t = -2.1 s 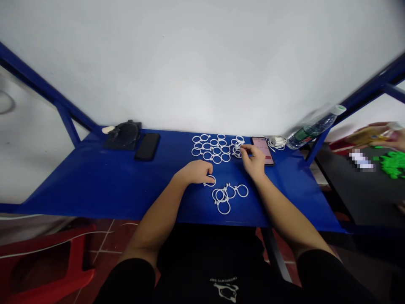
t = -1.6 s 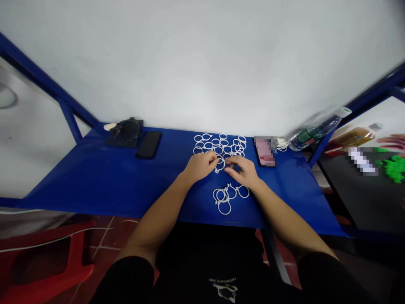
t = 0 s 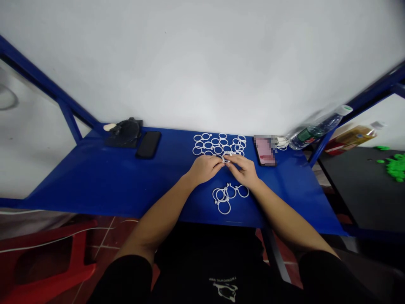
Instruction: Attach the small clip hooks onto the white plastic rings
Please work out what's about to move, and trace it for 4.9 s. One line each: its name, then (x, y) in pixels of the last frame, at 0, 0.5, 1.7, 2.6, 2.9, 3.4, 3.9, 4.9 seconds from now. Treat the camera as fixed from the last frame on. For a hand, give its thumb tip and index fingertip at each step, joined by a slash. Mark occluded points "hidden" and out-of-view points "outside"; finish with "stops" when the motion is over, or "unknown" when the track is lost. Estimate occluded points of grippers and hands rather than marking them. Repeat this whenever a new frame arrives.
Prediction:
white plastic ring: (226, 158) (226, 158) hidden (251, 161) stops
white plastic ring: (231, 192) (231, 192) (226, 185) (224, 171) (226, 171) (227, 172) (228, 172) (227, 161)
white plastic ring: (221, 195) (221, 195) (218, 186) (222, 170) (223, 171) (217, 179) (217, 179) (217, 168)
left hand: (223, 163)/(221, 166) (222, 164)/(221, 166) (222, 179)/(223, 179) (220, 165)/(223, 165) (220, 166)/(223, 166) (223, 168)/(223, 169) (224, 166)/(223, 169) (218, 169)/(221, 169)
right hand: (228, 164)/(222, 157) (226, 164)/(221, 164) (234, 154)/(231, 153) (226, 167)/(222, 166) (226, 166)/(223, 168) (227, 165)/(228, 168) (227, 164)/(228, 169) (228, 161)/(226, 160)

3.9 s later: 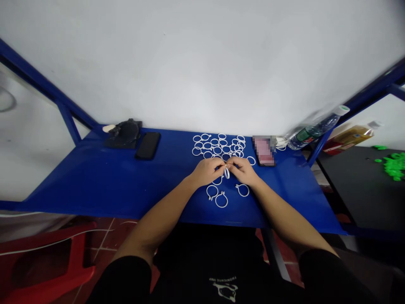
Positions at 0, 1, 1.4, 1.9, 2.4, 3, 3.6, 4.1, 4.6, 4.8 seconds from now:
white plastic ring: (227, 172) (227, 162) hidden hidden hidden hidden hidden hidden hidden hidden
white plastic ring: (217, 180) (217, 169) (217, 165) (220, 166) (227, 151) hidden hidden hidden hidden hidden
white plastic ring: (212, 191) (212, 191) (212, 191) (212, 191) (212, 191) (212, 177) (217, 168) (220, 165) (240, 150) (245, 150)
left hand: (223, 166)/(223, 169) (218, 170)/(221, 169) (221, 163)/(222, 164) (223, 163)/(225, 163) (224, 164)/(225, 158) (216, 169)/(217, 170) (214, 162)/(214, 165) (223, 163)/(223, 163) (227, 177)/(224, 170) (225, 194)/(223, 181)
right hand: (227, 164)/(228, 169) (228, 162)/(226, 161) (226, 164)/(222, 163) (225, 165)/(226, 166) (234, 153)/(234, 153) (233, 154)/(232, 154) (224, 165)/(223, 160) (226, 164)/(222, 164) (240, 151)/(241, 143) (235, 154)/(234, 151)

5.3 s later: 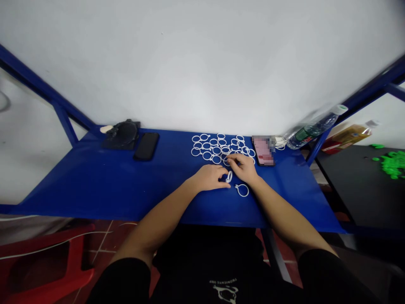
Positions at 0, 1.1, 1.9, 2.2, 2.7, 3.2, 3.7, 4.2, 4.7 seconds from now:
white plastic ring: (229, 177) (223, 160) hidden hidden hidden hidden hidden hidden hidden
white plastic ring: (243, 190) (243, 190) (243, 190) (236, 181) (229, 158) (227, 157) (227, 153) hidden hidden
left hand: (229, 187)/(226, 178) (220, 161)/(221, 159) (239, 188)/(241, 182) (235, 186)/(233, 185) (226, 162)/(224, 155) (225, 161)/(219, 170) (219, 157)/(221, 153) (218, 168)/(207, 143) (213, 154)/(207, 137)
right hand: (229, 159)/(225, 158) (224, 163)/(221, 160) (235, 152)/(233, 152) (234, 154)/(232, 154) (227, 163)/(225, 151) (228, 161)/(224, 152) (229, 158)/(225, 152) (223, 158)/(231, 143) (219, 146)/(225, 136)

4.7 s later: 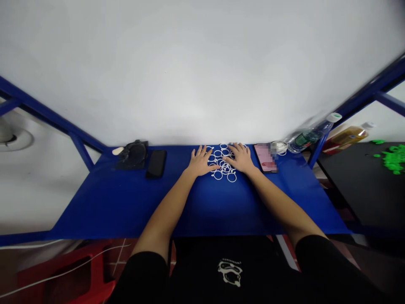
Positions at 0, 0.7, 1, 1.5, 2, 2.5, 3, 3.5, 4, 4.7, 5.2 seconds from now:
pile of white plastic rings: (221, 162) (219, 168) (223, 168) (224, 171) (226, 172) (223, 176) (224, 171) stops
left hand: (219, 166)/(211, 149) (217, 164)/(213, 154) (215, 163)/(212, 155) (208, 157)/(205, 150) (219, 172)/(218, 167) (227, 181)/(225, 166) (228, 185)/(221, 186) (230, 186)/(222, 187) (224, 180)/(220, 183) (220, 184)/(217, 184) (220, 179)/(220, 175)
right hand: (223, 158)/(228, 146) (222, 162)/(226, 157) (229, 160)/(234, 152) (238, 163)/(238, 156) (240, 165)/(240, 161) (230, 179)/(230, 179) (226, 186)/(225, 184) (231, 183)/(226, 185) (233, 187)/(227, 181) (235, 178)/(230, 176) (238, 184)/(235, 186)

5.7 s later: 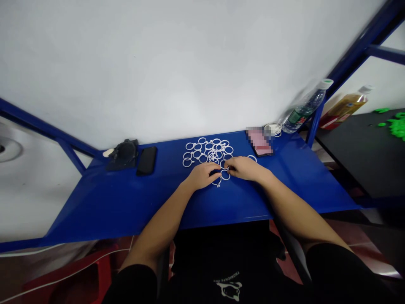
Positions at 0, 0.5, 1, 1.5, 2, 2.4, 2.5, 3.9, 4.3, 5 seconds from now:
white plastic ring: (225, 175) (226, 171) (219, 166) (220, 168) (219, 170) (219, 166) (219, 166) (216, 183) stops
white plastic ring: hidden hidden hidden hidden hidden hidden hidden (222, 165) (220, 171) (222, 174)
left hand: (220, 173)/(222, 169) (218, 170)/(220, 163) (218, 168)/(218, 171) (219, 169)/(218, 172) (221, 170)/(219, 173) (217, 168)/(218, 169) (218, 169)/(219, 171) (220, 171)/(221, 160) (219, 170)/(214, 174) (222, 173)/(217, 175)
right hand: (230, 170)/(226, 171) (227, 168)/(224, 168) (221, 168)/(217, 165) (224, 169)/(220, 169) (227, 168)/(222, 172) (226, 166)/(219, 167) (226, 165)/(219, 165) (226, 164)/(225, 163) (221, 169)/(218, 169) (226, 170)/(222, 174)

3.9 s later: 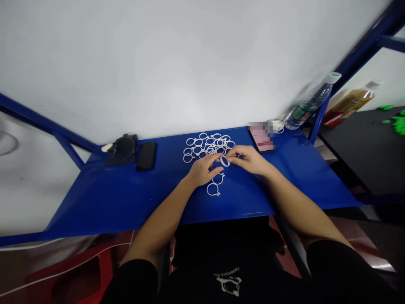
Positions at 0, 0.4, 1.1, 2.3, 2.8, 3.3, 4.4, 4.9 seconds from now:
white plastic ring: (225, 160) (222, 167) (224, 170) (224, 186) stops
white plastic ring: hidden hidden hidden (231, 162) (225, 165) (223, 168) (217, 160) (214, 163)
left hand: (221, 168)/(223, 156) (220, 166)/(216, 170) (224, 169)/(219, 172) (221, 170)/(223, 164) (221, 168)/(225, 166) (220, 172)/(227, 171) (214, 164)/(221, 163) (210, 164)/(217, 169)
right hand: (228, 159)/(227, 159) (222, 165)/(219, 165) (227, 166)/(224, 170) (233, 158)/(233, 159) (225, 162)/(225, 163) (223, 166)/(222, 167) (242, 163)/(238, 164) (236, 161)/(231, 161)

